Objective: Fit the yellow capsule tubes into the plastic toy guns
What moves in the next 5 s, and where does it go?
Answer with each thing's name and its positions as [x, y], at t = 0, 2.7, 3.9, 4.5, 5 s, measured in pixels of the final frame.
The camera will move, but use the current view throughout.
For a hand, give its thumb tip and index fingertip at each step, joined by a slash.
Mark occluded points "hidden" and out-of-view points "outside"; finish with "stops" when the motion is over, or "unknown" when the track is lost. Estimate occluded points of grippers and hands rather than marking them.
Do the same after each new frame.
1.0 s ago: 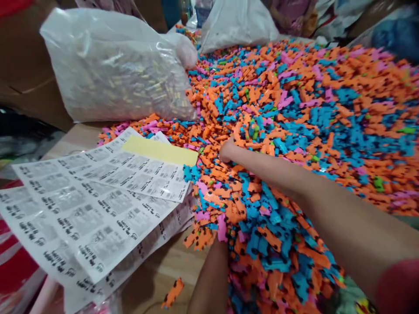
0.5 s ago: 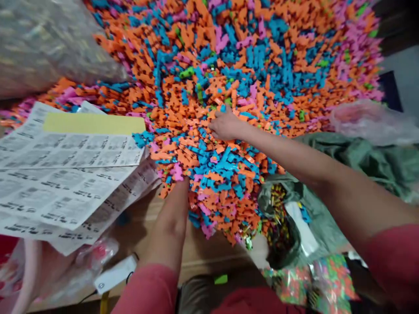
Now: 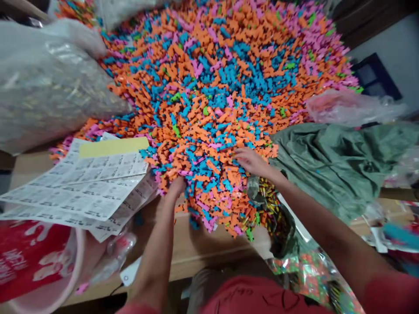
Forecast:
green woven sack: [334, 170] [334, 170] [304, 172] hidden hidden
white stack of small plastic bags: [295, 218] [297, 207] [283, 212] [282, 216] hidden
heap of colorful plastic toy guns: [213, 122] [232, 102] stops
left hand: [188, 176]/[187, 176] [255, 223]/[251, 221] [282, 206]/[275, 205] [279, 207]/[278, 210] unknown
right hand: [236, 160]/[231, 160] [295, 218]/[302, 213] [352, 162]/[347, 161] unknown

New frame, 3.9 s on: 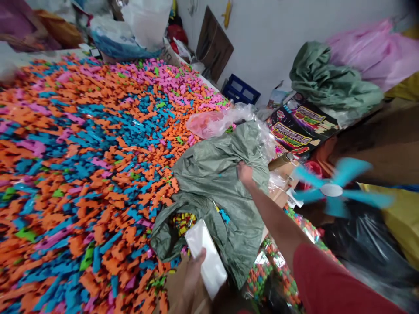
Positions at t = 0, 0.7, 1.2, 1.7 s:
green woven sack: [219, 190] hidden hidden [201, 175]
bunch of yellow capsule tubes: [185, 222] hidden hidden [199, 239]

